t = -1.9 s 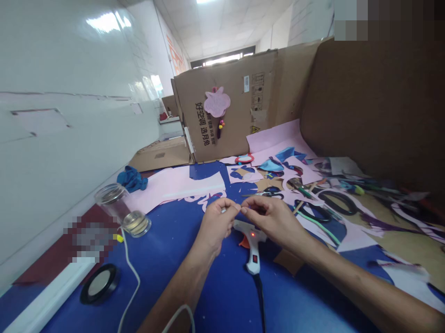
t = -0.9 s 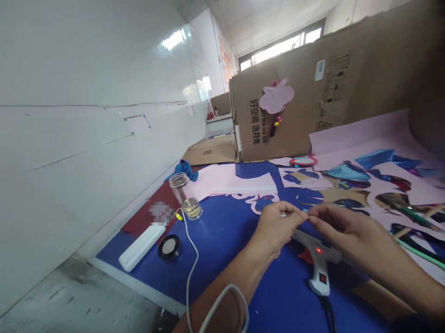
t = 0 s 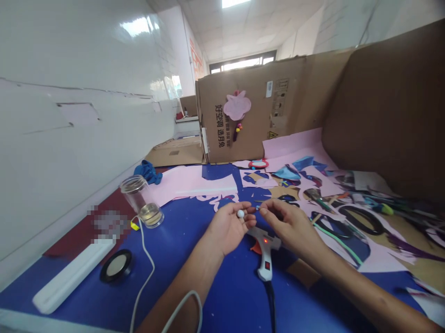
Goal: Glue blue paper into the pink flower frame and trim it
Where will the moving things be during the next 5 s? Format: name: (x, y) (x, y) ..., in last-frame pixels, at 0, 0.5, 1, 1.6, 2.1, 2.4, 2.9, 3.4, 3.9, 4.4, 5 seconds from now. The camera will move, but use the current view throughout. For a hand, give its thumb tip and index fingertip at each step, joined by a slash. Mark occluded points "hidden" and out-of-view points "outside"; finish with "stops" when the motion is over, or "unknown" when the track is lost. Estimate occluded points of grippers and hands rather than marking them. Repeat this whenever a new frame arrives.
dark tassel with white bead and thread: (241, 214) (243, 207) (243, 209) (239, 208) (241, 209) (247, 210) (244, 207) (243, 207) (242, 208) (246, 208) (247, 206)
left hand: (242, 207)/(248, 205) (249, 209)/(253, 204) (257, 212)/(260, 207) (251, 207)/(253, 209) (254, 210)/(254, 208) (252, 212)/(253, 199) (257, 210)/(257, 205) (259, 210)/(257, 208) (257, 209)/(255, 209) (257, 212)/(257, 202) (255, 209)/(255, 202)
right hand: (261, 208)/(261, 215) (262, 207)/(261, 215) (260, 207)/(261, 215) (266, 198)/(258, 209) (259, 211)/(259, 217) (262, 207)/(262, 214) (261, 209)/(261, 215) (261, 210)/(262, 217) (259, 210)/(258, 212) (263, 208)/(261, 214) (263, 208)/(262, 214)

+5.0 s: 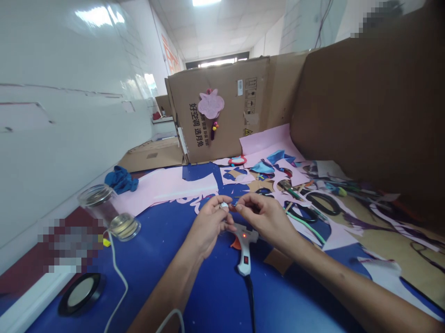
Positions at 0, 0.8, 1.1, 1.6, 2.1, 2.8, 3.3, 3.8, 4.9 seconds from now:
dark tassel with white bead and thread: (224, 205) (222, 207) (221, 207) (221, 208) (229, 206) (233, 208) (229, 208) (224, 207) (228, 208)
left hand: (231, 208)/(231, 201) (235, 208)/(232, 206) (234, 208)/(231, 207) (235, 207)/(231, 207) (231, 208)/(232, 199) (240, 208)/(236, 206) (235, 209)/(234, 203) (239, 210)/(235, 205) (234, 210)/(237, 202)

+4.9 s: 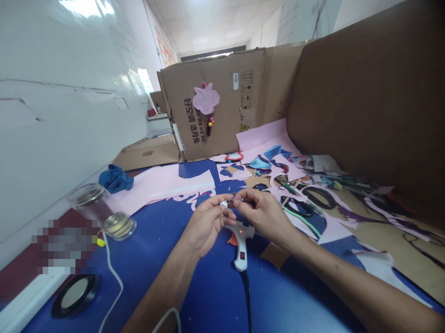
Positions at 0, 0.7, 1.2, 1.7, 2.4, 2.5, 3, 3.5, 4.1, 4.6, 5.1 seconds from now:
dark tassel with white bead and thread: (224, 204) (229, 204) (229, 204) (228, 205) (228, 205) (228, 205) (227, 206) (227, 207) (227, 207) (229, 209) (231, 211)
left hand: (229, 207)/(233, 198) (234, 204)/(230, 201) (237, 204)/(232, 203) (236, 204)/(230, 201) (235, 207)/(230, 204) (235, 207)/(230, 204) (234, 207)/(229, 206) (233, 209)/(227, 207) (228, 203)/(225, 204) (228, 202)/(226, 204) (216, 195)/(217, 198)
right hand: (236, 202)/(235, 207) (237, 203)/(235, 208) (238, 203)/(235, 208) (237, 203)/(234, 209) (235, 203)/(231, 207) (235, 204)/(231, 207) (234, 206)/(229, 210) (233, 207)/(227, 210) (231, 209)/(226, 207) (231, 213)/(229, 210) (232, 214)/(235, 213)

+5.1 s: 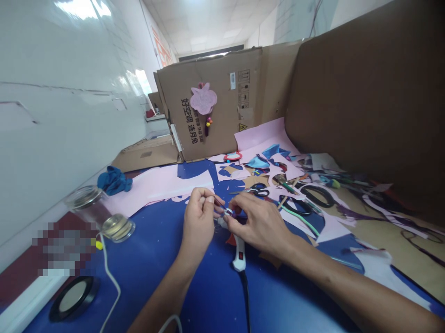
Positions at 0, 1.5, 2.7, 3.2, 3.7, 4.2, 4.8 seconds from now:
dark tassel with white bead and thread: (229, 212) (229, 205) (233, 207) (233, 207) (220, 217) (220, 219) (225, 223)
left hand: (214, 196)/(214, 198) (224, 199)/(225, 201) (217, 198)/(215, 201) (217, 197)/(214, 201) (220, 200)/(216, 204) (222, 202)/(218, 208) (220, 198)/(217, 203)
right hand: (230, 215)/(233, 213) (233, 201)/(234, 208) (224, 212)/(224, 206) (223, 211)/(227, 206) (220, 222)/(223, 210) (221, 217)/(220, 215) (221, 213)/(227, 220)

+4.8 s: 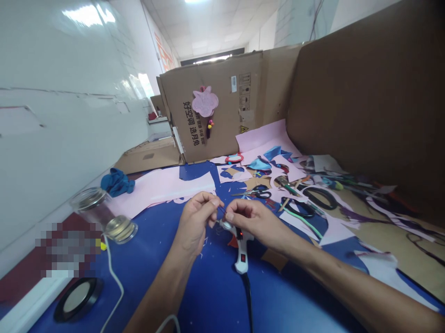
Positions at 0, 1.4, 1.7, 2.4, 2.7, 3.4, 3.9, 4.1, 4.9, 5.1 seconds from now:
dark tassel with white bead and thread: (227, 225) (236, 222) (239, 218) (239, 220) (239, 221) (237, 221) (216, 212) (215, 214) (225, 235) (225, 234)
left hand: (221, 200)/(219, 205) (222, 199)/(219, 204) (223, 199)/(223, 194) (232, 207)/(230, 202) (231, 205)/(230, 204) (232, 206)/(228, 206) (220, 200)/(217, 200) (221, 202)/(219, 204) (235, 218)/(233, 220) (235, 219)/(233, 221)
right hand: (223, 215)/(229, 221) (225, 209)/(232, 221) (229, 204)/(234, 215) (228, 206)/(233, 217) (227, 207)/(234, 219) (226, 208)/(233, 219) (227, 205)/(224, 215) (229, 203)/(229, 208) (230, 208)/(233, 216) (231, 209)/(234, 217)

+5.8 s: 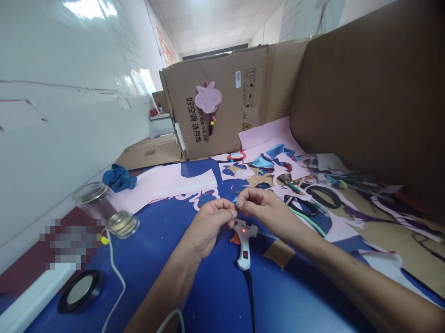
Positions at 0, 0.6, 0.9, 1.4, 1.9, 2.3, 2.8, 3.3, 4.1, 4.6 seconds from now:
dark tassel with white bead and thread: (228, 223) (225, 222) (219, 229) (219, 229) (219, 229) (219, 229) (220, 227) (218, 214) stops
left hand: (241, 213)/(236, 215) (239, 207)/(233, 212) (238, 208)/(231, 215) (239, 210)/(231, 217) (239, 209)/(232, 215) (239, 209)/(232, 216) (239, 209)/(232, 217) (240, 209)/(234, 210) (232, 205)/(230, 207) (236, 207)/(231, 209)
right hand: (237, 203)/(240, 209) (235, 199)/(240, 207) (236, 205)/(231, 204) (236, 207)/(235, 209) (236, 203)/(232, 205) (236, 203)/(234, 207) (235, 206)/(235, 210) (234, 202)/(237, 206) (238, 201)/(234, 201) (238, 204)/(235, 209)

